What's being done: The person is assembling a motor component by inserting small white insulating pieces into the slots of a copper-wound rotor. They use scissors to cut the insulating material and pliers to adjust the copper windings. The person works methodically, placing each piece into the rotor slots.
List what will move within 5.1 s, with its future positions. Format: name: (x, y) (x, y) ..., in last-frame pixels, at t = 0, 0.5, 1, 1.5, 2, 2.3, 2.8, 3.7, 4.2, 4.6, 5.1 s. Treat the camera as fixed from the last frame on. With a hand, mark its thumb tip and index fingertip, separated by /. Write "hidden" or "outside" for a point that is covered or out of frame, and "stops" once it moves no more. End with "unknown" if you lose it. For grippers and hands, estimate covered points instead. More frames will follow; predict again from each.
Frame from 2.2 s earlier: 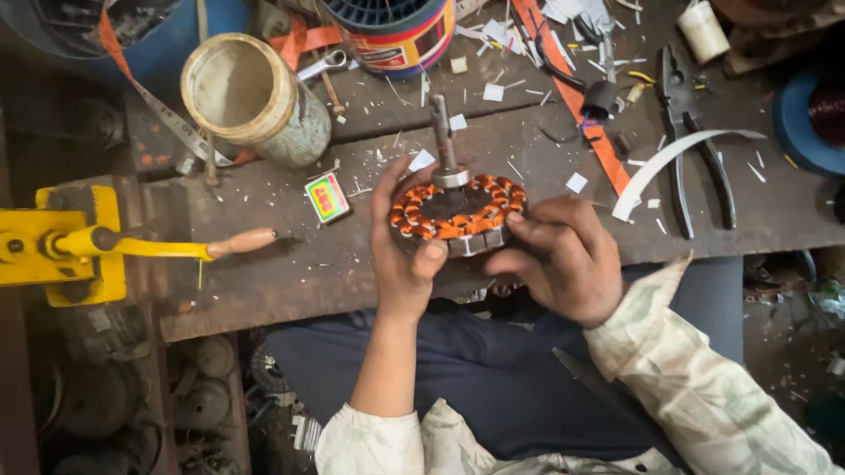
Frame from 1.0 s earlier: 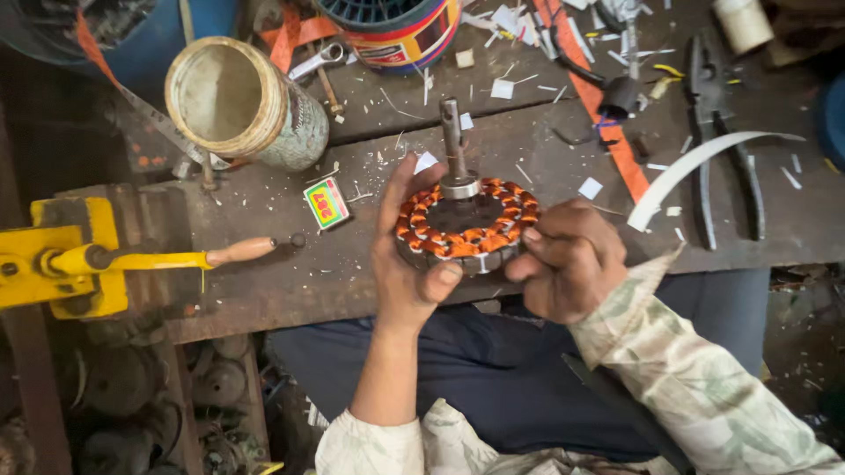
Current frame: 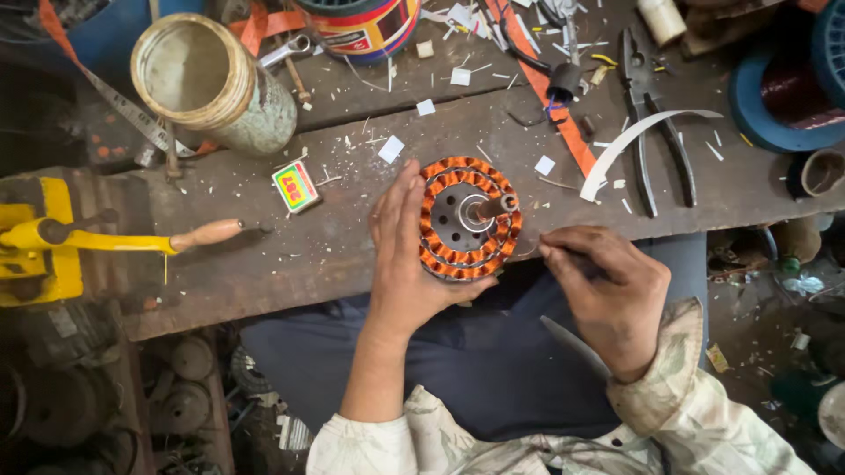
right hand: (552, 251)/(552, 236) (527, 245)/(529, 233) (522, 244)/(520, 227) (518, 244)/(513, 217) (530, 246)/(521, 228) (530, 247)/(523, 233) (548, 247)/(551, 235) (530, 241)/(531, 233) (516, 240)/(500, 218) (529, 239)/(524, 218) (541, 240)/(538, 231)

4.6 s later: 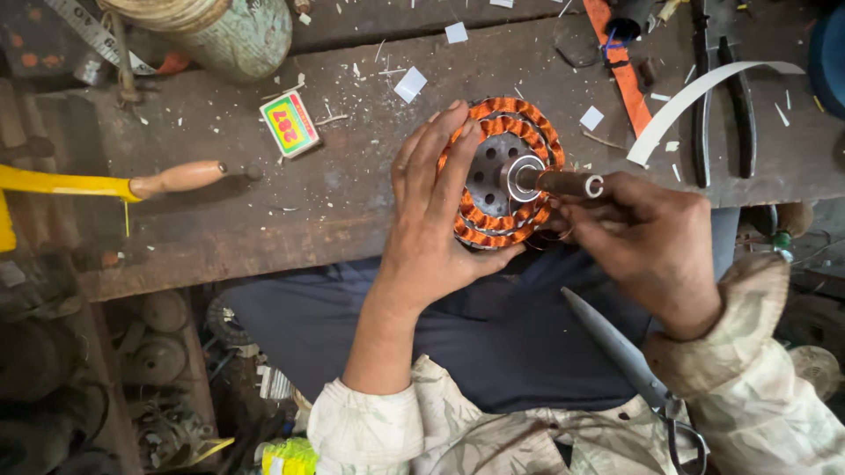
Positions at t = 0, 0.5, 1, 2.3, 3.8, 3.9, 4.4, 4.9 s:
copper-wound rotor with shaft: (503, 173) (504, 176) (507, 174) (466, 199) (471, 195) (468, 192) (477, 196) (481, 209)
left hand: (515, 245)/(472, 127) (513, 247)/(461, 125) (518, 248)/(457, 117) (421, 248)/(344, 97) (450, 253)/(383, 113) (450, 253)/(383, 113) (456, 259)/(404, 111) (443, 270)/(353, 102)
right hand: (571, 206)/(566, 181) (578, 207)/(573, 195) (567, 203)/(567, 200) (498, 249)/(535, 207) (512, 253)/(548, 215) (514, 246)/(546, 220) (532, 224)/(546, 225) (525, 267)/(603, 196)

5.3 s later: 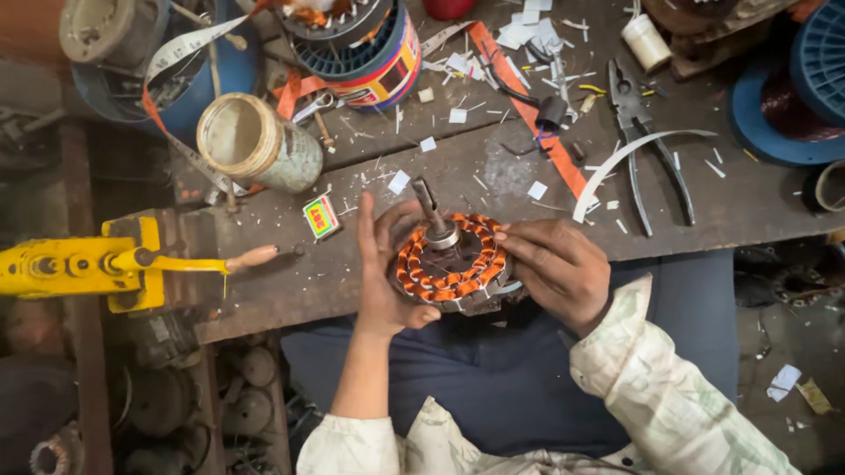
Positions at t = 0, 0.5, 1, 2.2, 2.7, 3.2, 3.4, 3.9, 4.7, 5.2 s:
copper-wound rotor with shaft: (450, 261) (448, 240) (440, 228) stops
large steel scissors: hidden hidden (611, 381) (644, 318) (612, 286) (622, 284) (617, 285) (620, 286) (634, 299) (656, 383)
long white insulating strip: (625, 150) (625, 150) (625, 150) (634, 92) (674, 140) (658, 129) (660, 143) (613, 145) (626, 140) (615, 149)
small white insulating piece: hidden hidden hidden hidden hidden hidden hidden hidden (565, 204) (552, 303)
left hand: (436, 319)/(365, 196) (433, 310)/(417, 185) (398, 307)/(354, 290) (558, 186)/(552, 181) (555, 191)/(552, 172) (555, 193)/(552, 180) (553, 194)/(550, 182) (545, 193)/(544, 173) (563, 205)/(560, 185) (553, 308)/(563, 293)
right hand: (516, 256)/(503, 234) (509, 256)/(496, 237) (597, 289)/(599, 277) (665, 383)/(624, 314) (600, 343)/(594, 275) (610, 342)/(598, 279) (608, 340)/(593, 281) (609, 346)/(594, 285) (622, 359)/(600, 291) (693, 429)/(691, 355)

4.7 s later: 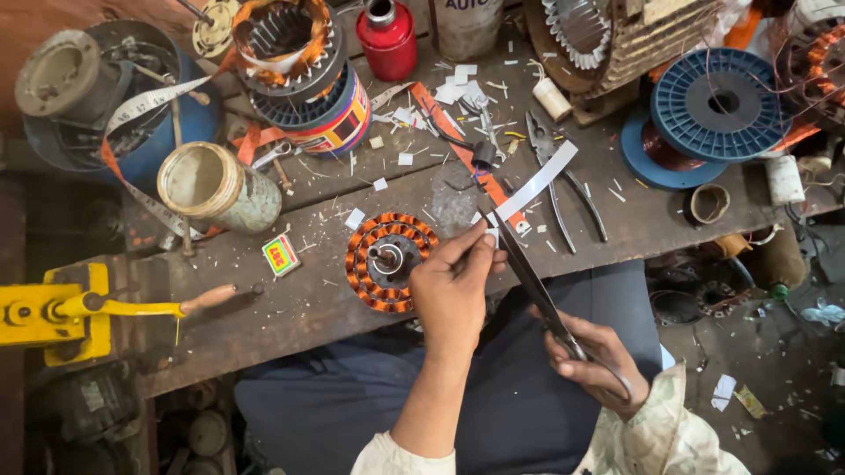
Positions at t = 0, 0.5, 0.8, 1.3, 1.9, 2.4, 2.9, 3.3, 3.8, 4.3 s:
large steel scissors: (548, 311) (585, 387) (587, 435) (546, 425) (479, 409) stops
small white insulating piece: (491, 237) (486, 324) (497, 403) (484, 377) (482, 336) hidden hidden hidden hidden hidden
left hand: (489, 238)/(486, 222) (488, 328)/(495, 314) (497, 405)/(498, 398) (473, 378)/(471, 367) (418, 307)/(409, 294) (399, 315)/(335, 292) (424, 318)/(330, 275) (425, 319)/(333, 271) (420, 313)/(335, 272) (418, 308)/(336, 270)
right hand: (559, 373)/(537, 314) (629, 432)/(620, 365) (625, 462)/(629, 412) (496, 385)/(496, 374) (494, 344)/(489, 322) (434, 296)/(429, 284) (449, 277)/(444, 266) (444, 279)/(434, 270) (434, 289)/(427, 270) (443, 283)/(436, 271)

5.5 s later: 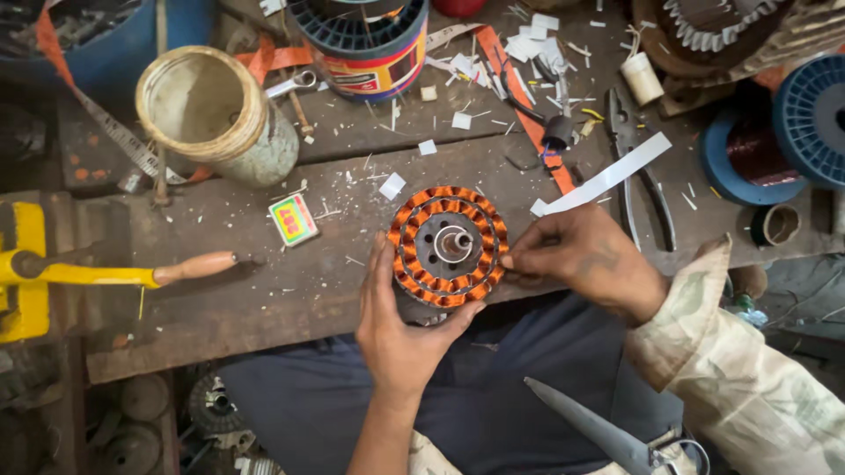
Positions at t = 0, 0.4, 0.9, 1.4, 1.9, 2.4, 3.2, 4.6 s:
left hand: (477, 300)/(386, 242) (477, 304)/(384, 242) (478, 305)/(384, 240) (479, 306)/(383, 241) (487, 307)/(381, 242) (485, 275)/(396, 215) (490, 287)/(399, 208) (467, 310)/(373, 267)
right hand: (512, 262)/(514, 262) (514, 267)/(515, 267) (513, 282)/(520, 273) (512, 283)/(512, 271) (510, 287)/(519, 262) (505, 296)/(509, 285) (507, 282)/(509, 268) (503, 294)/(506, 281)

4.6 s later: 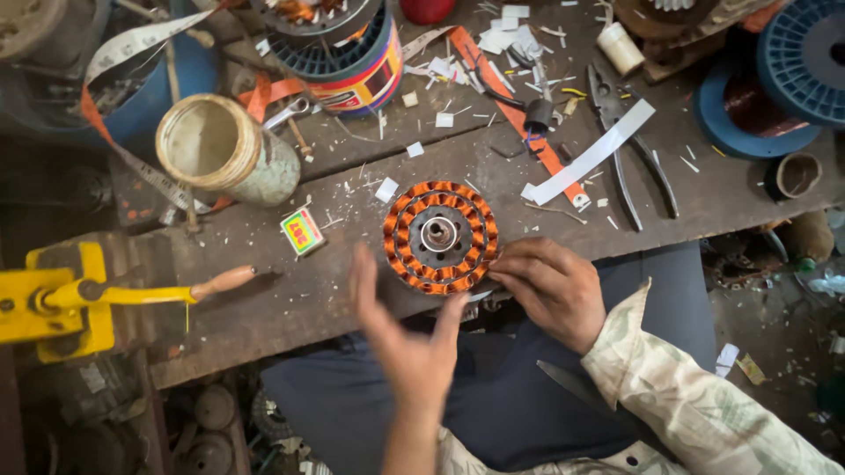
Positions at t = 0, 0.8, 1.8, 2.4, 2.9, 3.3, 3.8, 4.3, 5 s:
large steel scissors: (573, 384) (573, 384) (573, 384) (573, 384) (573, 384) (635, 417) (763, 389) (625, 305) (606, 287)
left hand: (463, 294)/(368, 262) (474, 282)/(482, 259) (477, 284)/(483, 258) (476, 286)/(479, 259) (477, 286)/(480, 261) (477, 294)/(463, 294) (490, 288)/(388, 206) (493, 258)/(413, 216) (496, 258)/(418, 216)
right hand: (499, 277)/(497, 264) (499, 264)/(504, 237) (500, 268)/(502, 253) (502, 276)/(501, 259) (497, 274)/(503, 250) (575, 411)/(588, 368) (681, 375)/(671, 355) (599, 315)/(567, 272) (601, 306)/(560, 258)

